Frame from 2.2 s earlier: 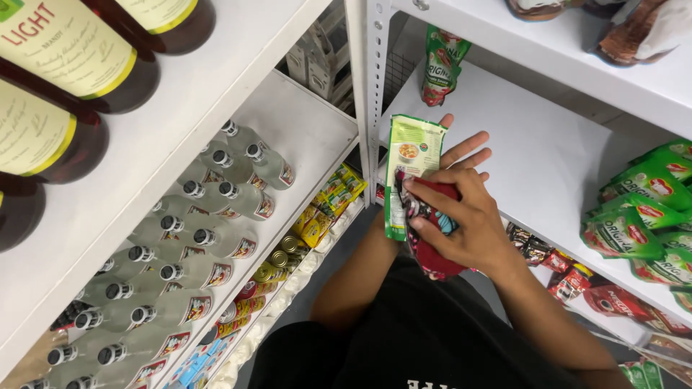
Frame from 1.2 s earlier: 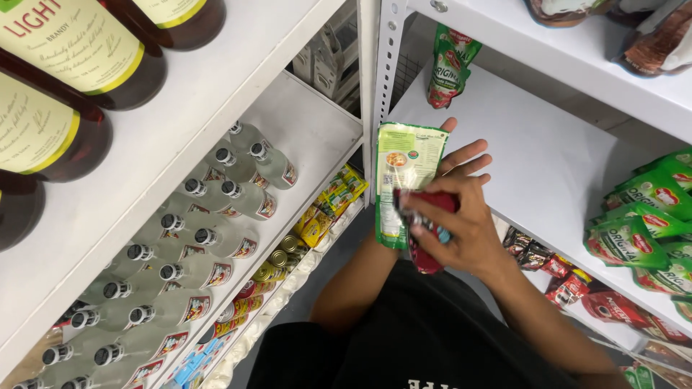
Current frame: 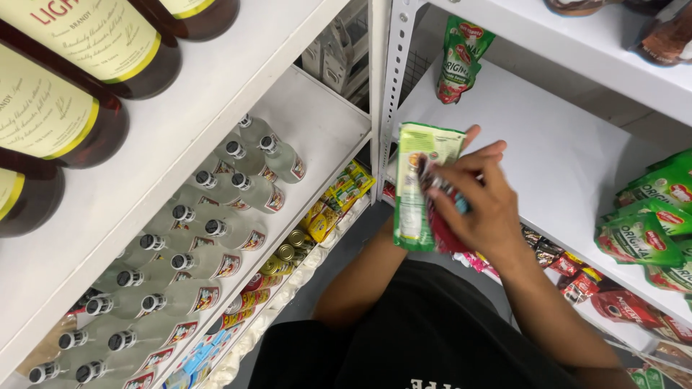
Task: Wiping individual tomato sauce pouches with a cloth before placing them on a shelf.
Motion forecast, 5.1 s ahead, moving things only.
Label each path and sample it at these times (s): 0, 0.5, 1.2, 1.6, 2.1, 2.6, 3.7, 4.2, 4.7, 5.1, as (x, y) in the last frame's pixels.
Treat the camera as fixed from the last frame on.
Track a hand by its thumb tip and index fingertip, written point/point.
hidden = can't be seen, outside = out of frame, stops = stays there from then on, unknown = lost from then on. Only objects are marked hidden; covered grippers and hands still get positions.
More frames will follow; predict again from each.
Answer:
green Del Monte tomato sauce pouch: (422, 182) (420, 185) (410, 197) (379, 188) (380, 190) (369, 195) (392, 214) (384, 200) (397, 168) (400, 177)
red patterned cloth: (447, 212) (450, 214) (435, 194) (408, 244) (407, 246) (398, 248) (421, 251) (422, 264) (440, 277) (437, 277)
left hand: (418, 156)/(468, 129) (417, 158)/(442, 133) (403, 155)/(429, 134) (366, 158)/(397, 141) (364, 164)/(397, 147) (358, 170)/(386, 151) (362, 191)/(388, 181) (354, 169)/(373, 162) (411, 175)/(372, 148) (425, 175)/(373, 159)
right hand: (436, 190)/(439, 170) (433, 194)/(436, 174) (420, 172)/(425, 151) (385, 217)/(387, 192) (383, 216)/(386, 200) (376, 218)/(375, 206) (402, 222)/(396, 205) (411, 248)/(411, 221) (433, 252)/(426, 229) (426, 254)/(426, 237)

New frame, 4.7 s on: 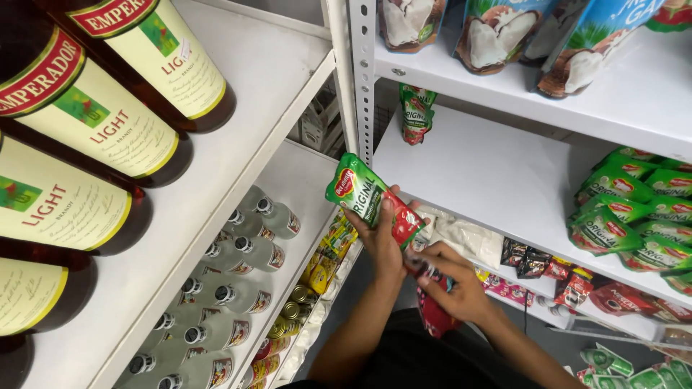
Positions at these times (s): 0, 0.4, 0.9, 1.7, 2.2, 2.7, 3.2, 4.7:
green Del Monte tomato sauce pouch: (375, 203) (379, 211) (385, 208) (394, 213) (386, 221) (449, 234) (412, 210) (414, 228)
red patterned cloth: (435, 296) (431, 296) (436, 288) (446, 292) (441, 305) (469, 233) (416, 257) (437, 262)
left hand: (388, 207)/(351, 190) (399, 205)/(354, 199) (432, 220)/(370, 202) (428, 231)/(374, 220) (419, 237)/(367, 216) (462, 275)/(447, 213) (371, 226)/(410, 208) (404, 221)/(399, 207)
right hand: (423, 274)/(413, 254) (417, 276)/(414, 261) (428, 261)/(424, 255) (443, 266)/(442, 280) (433, 285)/(437, 301) (460, 217)/(478, 196) (407, 259)/(398, 222) (414, 237)/(424, 234)

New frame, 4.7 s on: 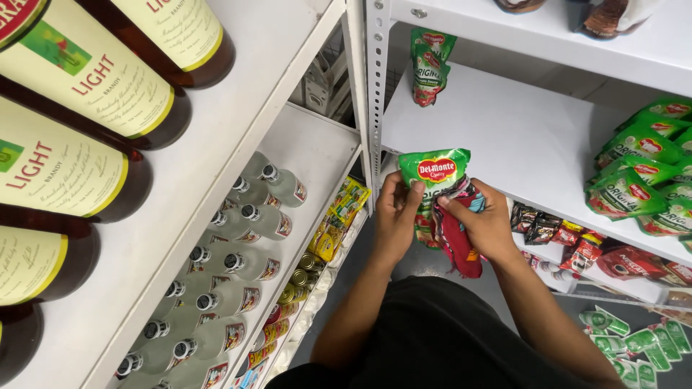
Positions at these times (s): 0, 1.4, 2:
green Del Monte tomato sauce pouch: (434, 194) (410, 183) (380, 173)
red patterned cloth: (458, 229) (455, 258) (446, 244)
left hand: (423, 188)/(417, 172) (426, 190)/(398, 160) (401, 186)/(372, 163)
right hand: (433, 204)/(444, 201) (427, 237)/(441, 250) (448, 227)/(442, 222)

